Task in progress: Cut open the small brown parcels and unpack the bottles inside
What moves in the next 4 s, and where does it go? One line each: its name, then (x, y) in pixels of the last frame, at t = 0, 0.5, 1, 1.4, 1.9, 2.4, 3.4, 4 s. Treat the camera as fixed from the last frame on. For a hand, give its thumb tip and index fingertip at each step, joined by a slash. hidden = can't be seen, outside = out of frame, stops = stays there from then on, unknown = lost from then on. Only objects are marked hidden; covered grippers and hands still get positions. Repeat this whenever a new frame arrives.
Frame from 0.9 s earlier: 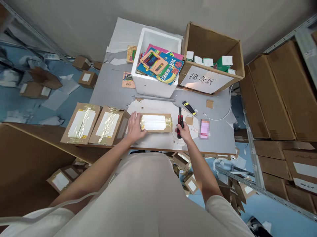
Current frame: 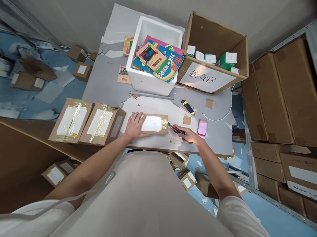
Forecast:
red and black utility knife: (178, 131) (180, 138) (177, 142) (172, 133) (170, 125) (168, 137) (155, 124) (149, 124)
left hand: (150, 134)/(147, 116) (149, 134)/(147, 116) (149, 136)/(147, 116) (141, 135)/(131, 118) (135, 122)/(135, 121) unknown
right hand: (178, 136)/(174, 126) (176, 140)/(173, 128) (176, 149)/(177, 137) (165, 137)/(170, 134) (164, 127)/(169, 126) (162, 141)/(167, 139) (157, 128)/(154, 119) (150, 126)/(139, 120)

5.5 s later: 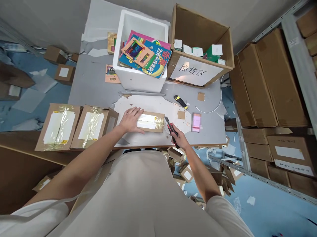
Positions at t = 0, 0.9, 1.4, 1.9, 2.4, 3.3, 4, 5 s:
small brown cardboard parcel: (148, 122) (148, 121) (145, 115) (144, 118) (143, 118) (144, 121) stops
red and black utility knife: (172, 130) (171, 135) (167, 130) (160, 125) (158, 135) (167, 130) (170, 130) (171, 140)
left hand: (144, 132)/(144, 111) (146, 130)/(143, 110) (148, 122)/(135, 108) (139, 122)/(131, 112) (133, 109)/(132, 102) (141, 132)/(140, 111) stops
right hand: (171, 132)/(172, 123) (171, 138)/(169, 128) (167, 130)/(172, 124) (158, 125)/(160, 124) (158, 134)/(159, 132) (166, 131)/(169, 121) (169, 131)/(167, 120) (169, 144)/(172, 132)

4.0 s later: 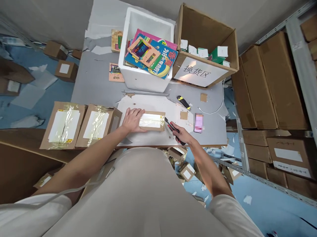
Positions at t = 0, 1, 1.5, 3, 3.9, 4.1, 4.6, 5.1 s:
red and black utility knife: (174, 131) (175, 142) (175, 132) (171, 138) stops
green and white product box: hidden hidden hidden (129, 139) (129, 139) (129, 139) (129, 139) (128, 129)
left hand: (146, 131)/(145, 111) (146, 133)/(144, 110) (136, 129)/(129, 117) (134, 134)/(137, 112) unknown
right hand: (173, 132)/(171, 121) (173, 144)/(175, 133) (170, 134)/(173, 130) (154, 126)/(148, 117) (154, 126)/(153, 128) (161, 125)/(159, 124) (163, 126)/(163, 122) (136, 126)/(132, 123)

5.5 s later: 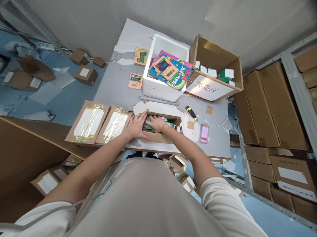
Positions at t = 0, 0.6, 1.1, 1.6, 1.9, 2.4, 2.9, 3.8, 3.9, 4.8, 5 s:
small brown cardboard parcel: (161, 128) (167, 123) (167, 119) (168, 118) (168, 110) (175, 113) stops
green and white product box: (161, 125) (190, 123) (172, 117) (180, 114) (191, 139) (173, 140) (174, 139) (173, 138) (173, 139) (168, 137) (167, 138)
left hand: (150, 139)/(147, 114) (154, 130)/(151, 108) (156, 130)/(154, 107) (157, 126)/(154, 106) (157, 119)/(152, 99) (163, 143)/(161, 125) (165, 143)/(165, 127) (166, 144)/(166, 125) (166, 144)/(168, 126) (167, 143)/(169, 128) (167, 143)/(169, 129)
right hand: (153, 130)/(148, 122) (181, 129)/(185, 124) (169, 125)/(170, 116) (175, 124)/(177, 119) (186, 147)/(193, 143) (168, 144)/(169, 136) (178, 129)/(177, 123) (177, 128)/(175, 122) (177, 129)/(175, 124) (167, 139)/(170, 133) (167, 139)/(170, 131)

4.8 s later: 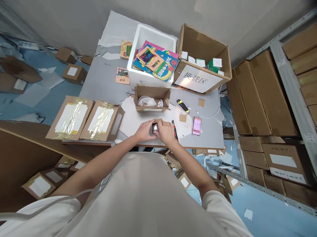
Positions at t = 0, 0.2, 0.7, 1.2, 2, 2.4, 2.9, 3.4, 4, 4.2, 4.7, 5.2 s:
white bottle with silver cap: (156, 127) (155, 129) (163, 122) (160, 100) (161, 100) (164, 102) (164, 106) (173, 116) (177, 127) (169, 129) (156, 129) (157, 129)
left hand: (156, 136)/(157, 120) (156, 136)/(157, 122) (157, 138)/(154, 118) (151, 120)/(151, 109) (144, 117)/(153, 115) (148, 122)/(151, 113) (143, 121)/(153, 119) unknown
right hand: (155, 132)/(158, 125) (156, 132)/(158, 124) (168, 119)/(169, 111) (181, 80)/(175, 76) (176, 85)/(173, 74) (177, 86)/(177, 80) (180, 95)/(180, 84) (186, 115)/(190, 100) (184, 132)/(193, 119) (170, 137)/(173, 122) (158, 138)/(155, 125) (167, 139)/(171, 132)

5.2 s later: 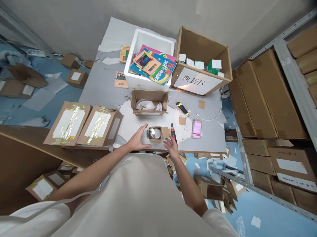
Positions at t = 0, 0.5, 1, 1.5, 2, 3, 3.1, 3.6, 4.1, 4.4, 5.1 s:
small brown cardboard parcel: (150, 103) (150, 103) (150, 103) (150, 103) (150, 103) (150, 103) (150, 103) (150, 103) (149, 103) (148, 122) (147, 127)
green and white product box: (155, 134) (154, 132) (149, 134) (151, 134) (164, 120) (207, 63) stops
left hand: (151, 147)/(147, 124) (154, 138)/(155, 128) (153, 141)/(151, 124) (141, 134)/(143, 123) (137, 115)/(138, 108) (134, 114)/(137, 108) (134, 114)/(137, 108) (133, 115)/(136, 108) (138, 118)/(133, 107) (134, 128)/(132, 119) (136, 135)/(133, 129)
right hand: (165, 143)/(169, 136) (156, 140)/(157, 126) (148, 142)/(146, 130) (154, 141)/(148, 132) (171, 127)/(168, 114) (213, 65)/(220, 59) (211, 66)/(219, 60) (218, 72)/(232, 64) (159, 119)/(163, 111) (160, 134)/(164, 127) (160, 142)/(160, 138)

